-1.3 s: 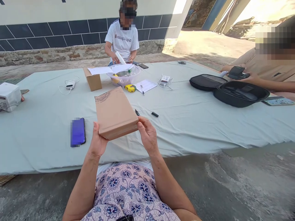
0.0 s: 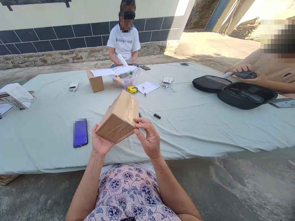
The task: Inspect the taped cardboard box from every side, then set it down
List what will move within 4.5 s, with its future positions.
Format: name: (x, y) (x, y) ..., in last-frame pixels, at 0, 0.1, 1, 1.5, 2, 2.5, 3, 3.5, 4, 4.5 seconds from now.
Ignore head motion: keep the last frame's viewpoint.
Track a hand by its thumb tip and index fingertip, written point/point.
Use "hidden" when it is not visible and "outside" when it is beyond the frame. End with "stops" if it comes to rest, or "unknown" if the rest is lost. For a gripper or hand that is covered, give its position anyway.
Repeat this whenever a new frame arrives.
taped cardboard box with scribbles: (119, 118) (118, 116) (122, 139) (127, 133) (126, 123) (123, 125) (122, 128) (116, 120) (131, 117) (124, 122)
left hand: (98, 123)/(110, 120) (98, 124)/(105, 119) (95, 135)/(103, 130) unknown
right hand: (136, 129)/(135, 128) (136, 129)/(137, 127) (148, 123)/(147, 113) (139, 126)/(149, 110) (145, 121)/(149, 112) (142, 123)/(146, 115) (145, 123)/(145, 115) (141, 127)/(138, 116) (159, 119)/(153, 115) (147, 121)/(144, 114)

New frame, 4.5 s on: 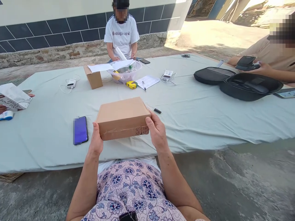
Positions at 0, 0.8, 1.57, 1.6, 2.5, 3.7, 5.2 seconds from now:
left hand: (94, 121)/(104, 114) (104, 121)/(103, 118) (117, 125)/(102, 118) (117, 125)/(102, 118) (109, 124)/(99, 119) (102, 124)/(100, 118) (108, 126)/(111, 124)
right hand: (146, 116)/(143, 109) (145, 119)/(142, 108) (129, 123)/(147, 109) (129, 123)/(146, 109) (141, 120)/(140, 112) (140, 121)/(141, 113) (149, 117)/(147, 106)

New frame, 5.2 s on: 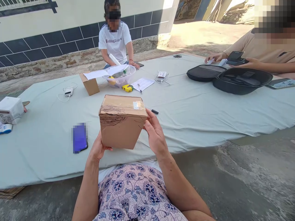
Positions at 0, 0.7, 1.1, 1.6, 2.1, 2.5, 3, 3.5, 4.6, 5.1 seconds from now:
taped cardboard box with scribbles: (122, 121) (123, 128) (130, 128) (129, 127) (111, 118) (122, 127) (117, 123) (118, 124) stops
black marker pen: hidden hidden hidden hidden (135, 113) (138, 115) (139, 117) (140, 113) (118, 126) (133, 116)
left hand: (107, 132)/(110, 129) (101, 132)/(109, 123) (120, 141)/(111, 121) (124, 144)/(112, 121) (115, 134)/(93, 122) (110, 133)/(109, 122) (108, 131)/(104, 122) stops
right hand: (144, 120)/(142, 109) (139, 123)/(139, 112) (131, 119)/(148, 100) (133, 115)/(143, 109) (127, 124)/(138, 109) (131, 123)/(135, 111) (143, 119)/(143, 116) (146, 117)/(143, 114) (121, 126)/(120, 126) (138, 118)/(137, 117)

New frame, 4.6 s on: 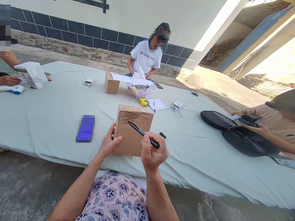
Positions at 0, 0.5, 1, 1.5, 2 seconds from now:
taped cardboard box with scribbles: (132, 131) (132, 131) (131, 130) (132, 126) (134, 119)
black marker pen: (144, 134) (161, 131) (151, 133) stops
left hand: (121, 136)/(116, 123) (121, 136)/(117, 123) (121, 134)/(117, 122) (123, 129)/(121, 119) (123, 128)/(121, 120)
right hand: (145, 135)/(144, 135) (165, 135)/(163, 134) (148, 136)/(147, 135) (134, 138)/(145, 124) (134, 134)/(142, 125)

